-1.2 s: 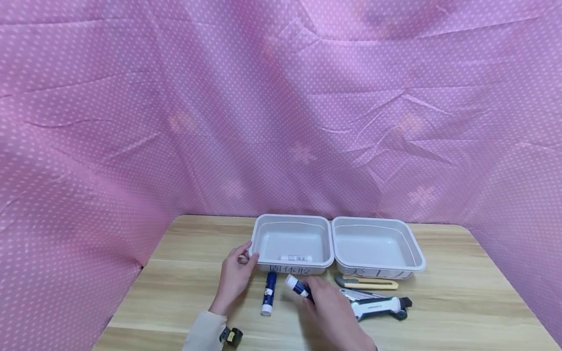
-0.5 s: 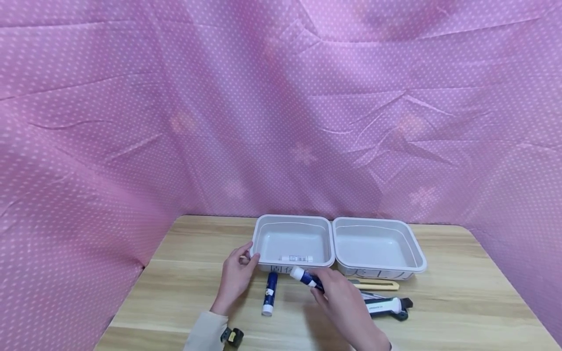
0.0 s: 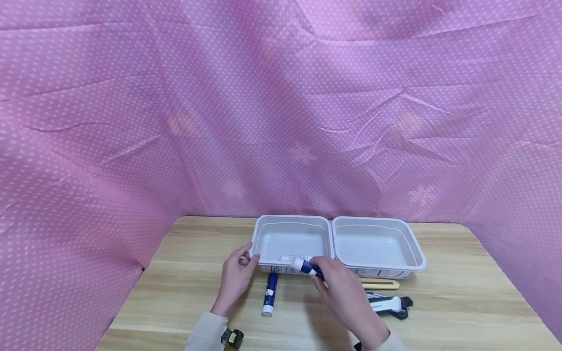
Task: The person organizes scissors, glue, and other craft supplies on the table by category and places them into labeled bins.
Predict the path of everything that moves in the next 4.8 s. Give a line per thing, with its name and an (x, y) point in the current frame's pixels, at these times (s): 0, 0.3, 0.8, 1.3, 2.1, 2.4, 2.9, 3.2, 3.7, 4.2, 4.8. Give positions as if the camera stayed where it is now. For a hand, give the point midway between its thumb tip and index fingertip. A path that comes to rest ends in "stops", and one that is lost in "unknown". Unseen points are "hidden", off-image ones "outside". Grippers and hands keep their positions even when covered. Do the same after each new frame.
small blue glue stick with white end: (308, 268) (305, 261) (300, 253) (299, 253) (298, 252) (298, 255) (297, 257) (295, 259) (295, 259) (295, 259) hidden
right hand: (308, 271) (304, 263) (300, 254) (298, 254) (297, 252) (296, 253) (295, 254) (296, 252) (295, 250) (288, 252) (269, 276)

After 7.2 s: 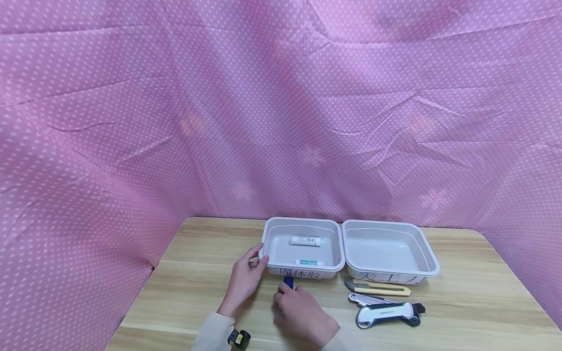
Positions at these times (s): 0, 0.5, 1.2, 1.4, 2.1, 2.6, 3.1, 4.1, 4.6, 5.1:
large dark blue glue stick: (286, 294) (287, 295) (288, 296) (289, 293) (299, 283) (309, 272) (308, 262) (306, 251) stops
right hand: (272, 309) (279, 303) (286, 299) (286, 293) (294, 286) (305, 277) (306, 265) (303, 254) stops

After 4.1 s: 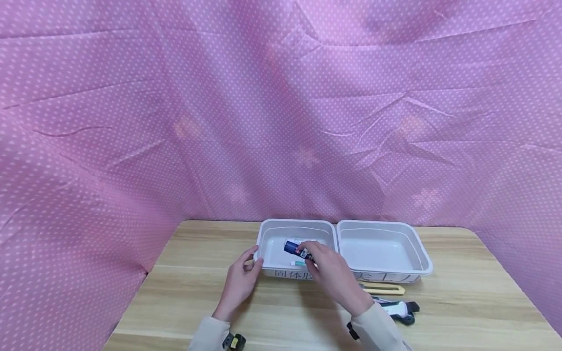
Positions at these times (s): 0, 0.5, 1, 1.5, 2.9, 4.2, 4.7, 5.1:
right hand: (297, 255) (298, 256) (299, 255) (296, 252) (296, 252) (302, 258) (315, 268) (333, 278)

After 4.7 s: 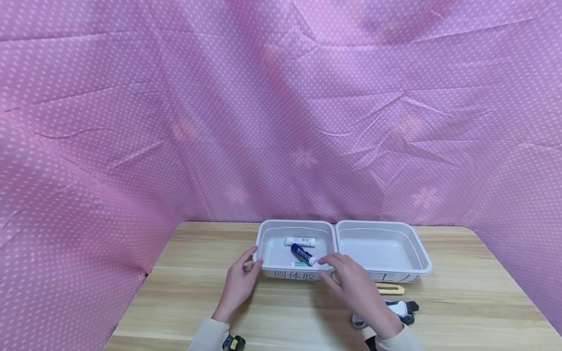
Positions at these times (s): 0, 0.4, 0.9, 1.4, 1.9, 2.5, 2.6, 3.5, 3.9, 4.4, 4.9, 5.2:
white and black utility knife: (389, 309) (389, 309) (389, 309) (389, 309) (385, 312) (384, 313) (384, 313) (384, 308) (387, 303) (389, 290) (390, 274) (388, 263)
right hand: (314, 268) (333, 278) (353, 291) (372, 307) (381, 312) (381, 313) (380, 310) (377, 306) (382, 300) (387, 289) (387, 274) (386, 264)

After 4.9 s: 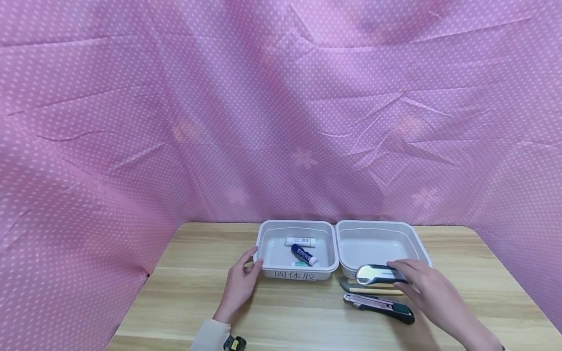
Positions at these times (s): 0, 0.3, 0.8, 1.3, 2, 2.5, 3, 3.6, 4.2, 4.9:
white and black utility knife: (388, 275) (387, 264) (386, 250) (382, 250) (380, 252) (381, 258) stops
right hand: (386, 275) (385, 265) (383, 250) (377, 251) (375, 253) (376, 256) (376, 257) (375, 258) (374, 251) (375, 245)

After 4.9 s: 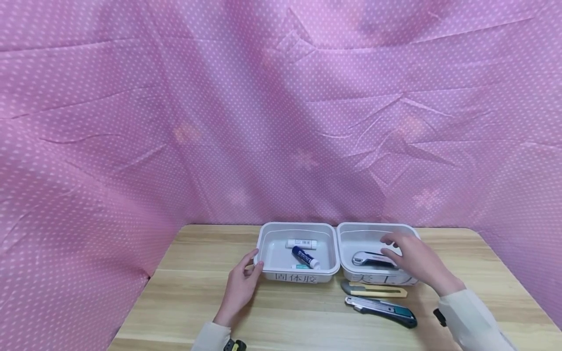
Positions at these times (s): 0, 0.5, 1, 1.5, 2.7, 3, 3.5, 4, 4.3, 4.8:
silver, black and green utility knife: (380, 310) (380, 310) (380, 310) (380, 310) (380, 310) (380, 309) (380, 309) (380, 306) (381, 301) (383, 293)
right hand: (377, 247) (381, 253) (385, 272) (382, 295) (386, 315) (382, 313) (378, 311) (378, 309) (379, 302) (383, 291)

